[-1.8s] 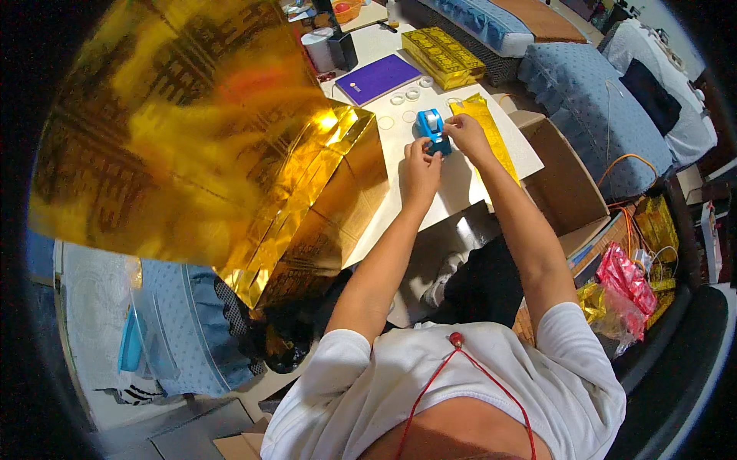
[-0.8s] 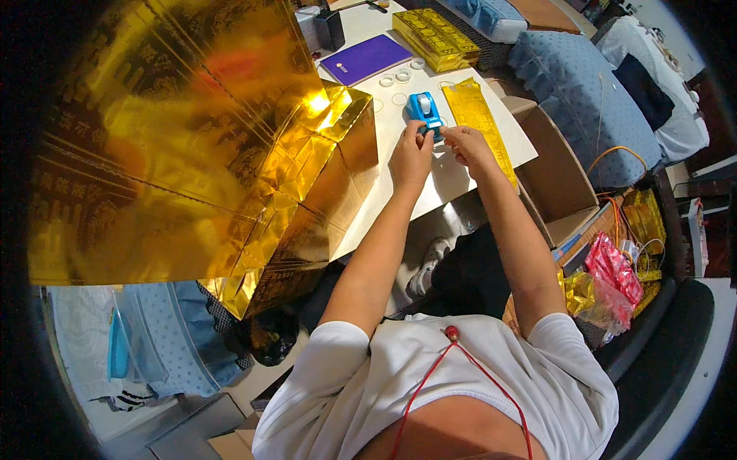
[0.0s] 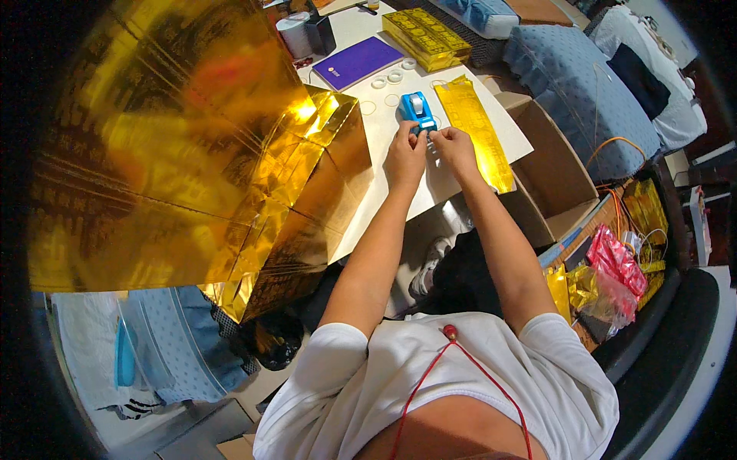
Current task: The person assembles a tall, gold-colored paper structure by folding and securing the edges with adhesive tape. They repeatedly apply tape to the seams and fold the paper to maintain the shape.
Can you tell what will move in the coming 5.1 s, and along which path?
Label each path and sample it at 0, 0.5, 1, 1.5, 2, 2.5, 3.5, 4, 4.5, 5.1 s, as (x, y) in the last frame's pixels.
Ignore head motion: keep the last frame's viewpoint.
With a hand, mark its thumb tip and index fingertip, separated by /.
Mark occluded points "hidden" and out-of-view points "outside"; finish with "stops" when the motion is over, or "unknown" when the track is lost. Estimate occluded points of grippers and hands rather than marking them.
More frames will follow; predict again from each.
tall gold paper structure: (184, 155) (184, 155) (184, 155) (184, 155) (184, 155) (145, 121) (174, 103) (181, 97) (187, 90) (186, 93)
piece of clear tape: (430, 135) (448, 137) (442, 131) (428, 136) (335, 32) hidden hidden hidden hidden hidden
left hand: (424, 135)/(416, 130) (418, 136)/(409, 127) (437, 152)/(429, 123) (428, 157)/(415, 133) (426, 187)/(419, 159) unknown
right hand: (430, 132)/(435, 140) (450, 135)/(450, 137) (456, 115)/(449, 116) (442, 125)/(435, 126) (448, 56)/(436, 65) unknown

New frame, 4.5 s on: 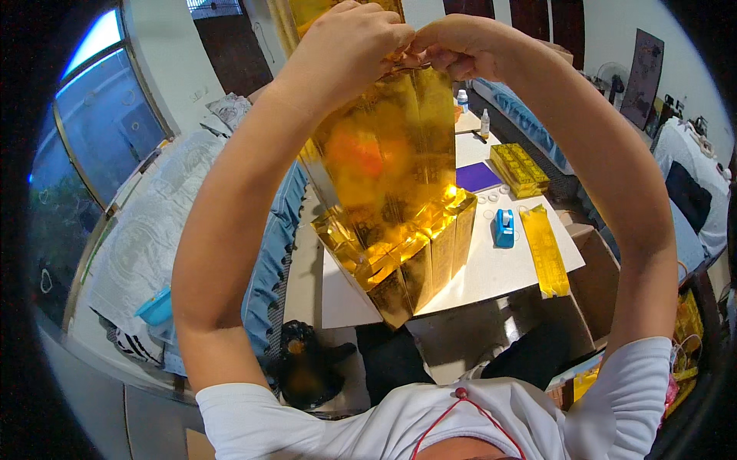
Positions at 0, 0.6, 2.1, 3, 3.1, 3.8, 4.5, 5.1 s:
tall gold paper structure: (386, 149) (389, 151) (384, 147) (385, 152) (385, 153) (383, 157) (392, 168) (392, 168)
left hand: (388, 55)/(406, 37) (397, 49)/(384, 45) (356, 59)/(375, 23) (383, 64)/(397, 39) (384, 64)/(396, 40) (359, 66)/(368, 51) (506, 260)/(512, 249) (501, 243)/(499, 236)
right hand: (406, 43)/(409, 57) (423, 46)/(420, 27) (409, 56)/(403, 33) (392, 54)/(378, 36) (394, 55)/(379, 36) (413, 71)/(389, 54) (516, 209)/(518, 207) (503, 229)/(511, 228)

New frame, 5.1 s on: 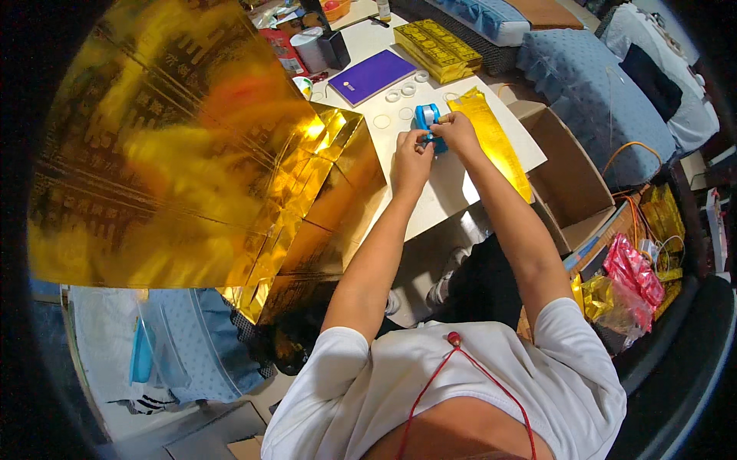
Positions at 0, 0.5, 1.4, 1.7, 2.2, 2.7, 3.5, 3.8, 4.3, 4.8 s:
piece of clear tape: hidden hidden (442, 155) (456, 156) (462, 139) (453, 149) (460, 161) (449, 174) (417, 210) hidden
left hand: (430, 147)/(426, 139) (433, 146)/(424, 134) (437, 147)/(435, 128) (431, 145)/(422, 127) (465, 159)/(452, 133) (443, 145)/(446, 149) (450, 173)/(446, 167) (414, 153)/(406, 144) (406, 179)/(407, 170) unknown
right hand: (430, 126)/(441, 121) (445, 151)/(452, 150) (442, 155)/(446, 161) (454, 159)/(459, 157) (468, 145)/(471, 141) (460, 158)/(465, 151) (464, 167)/(451, 153) (466, 194)/(498, 148) (436, 227)/(441, 229) unknown

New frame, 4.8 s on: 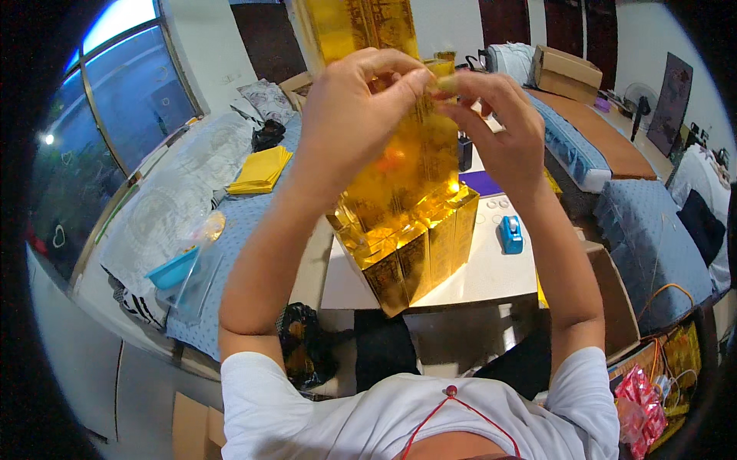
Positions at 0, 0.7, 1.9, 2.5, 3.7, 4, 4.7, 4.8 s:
tall gold paper structure: (397, 161) (382, 147) stops
piece of clear tape: (434, 85) (363, 54) hidden hidden hidden hidden hidden hidden
left hand: (419, 78)/(413, 74) (352, 49)/(349, 48) (352, 54)/(349, 52) (344, 60)/(336, 62) (348, 69)/(354, 56) (352, 74)/(355, 60) (361, 71)/(361, 63) (363, 71)/(361, 63)
right hand: (444, 109)/(451, 86) (378, 64)/(376, 43) (380, 67)/(383, 50) (381, 67)/(385, 48) (383, 60)/(381, 35) (374, 63)/(379, 28) (368, 63)/(382, 36) (369, 65)/(379, 37)

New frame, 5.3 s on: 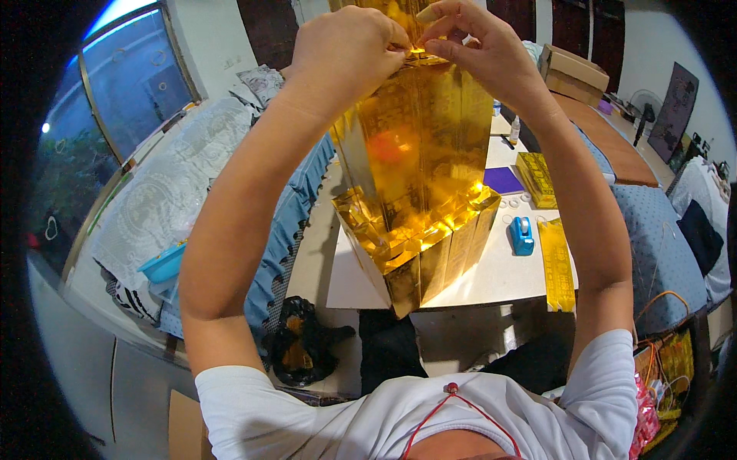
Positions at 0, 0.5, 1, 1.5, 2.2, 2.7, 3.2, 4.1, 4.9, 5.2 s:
piece of clear tape: hidden hidden hidden hidden hidden hidden hidden (528, 265) (513, 239) (501, 220)
left hand: (395, 53)/(392, 42) (387, 55)/(394, 49) (388, 58)/(393, 57) (389, 56)/(392, 55) (368, 93)/(377, 78) (514, 274)/(518, 270) (518, 248)/(527, 253) (524, 248)/(524, 253) (537, 239)/(538, 231) (504, 206)/(501, 197)
right hand: (428, 42)/(427, 19) (425, 45)/(424, 22) (426, 48)/(418, 25) (423, 52)/(410, 36) (518, 83)/(520, 60) (532, 243)/(535, 239) (524, 235)/(528, 235) (527, 266)/(532, 268) (528, 249)/(527, 242) (519, 235)/(507, 224)

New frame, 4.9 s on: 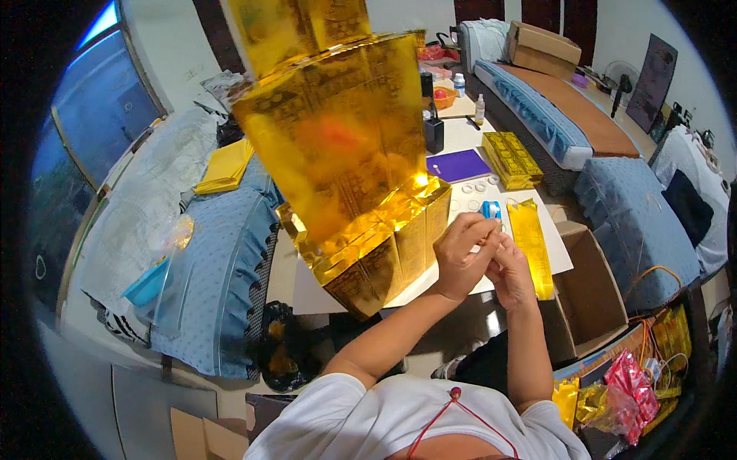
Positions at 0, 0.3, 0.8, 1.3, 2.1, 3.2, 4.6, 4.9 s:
tall gold paper structure: (340, 138) (340, 138) (340, 138) (340, 138) (332, 148) (325, 151) (329, 150) (334, 147)
piece of clear tape: (469, 232) (444, 216) (419, 187) (366, 95) (280, 43) hidden hidden hidden
left hand: (495, 231)/(494, 223) (437, 205)/(433, 195) (396, 176)/(409, 169) (322, 104)/(345, 77) (252, 57)/(271, 34) (246, 30)/(247, 19) (286, 38)/(223, 7) (298, 43)/(229, 7)
right hand: (489, 240)/(488, 232) (471, 229)/(461, 216) (446, 232)/(436, 221) (411, 125)/(416, 87) (311, 58)/(292, 31) (308, 58)/(304, 34) (300, 57)/(309, 29) (303, 57)/(308, 17)

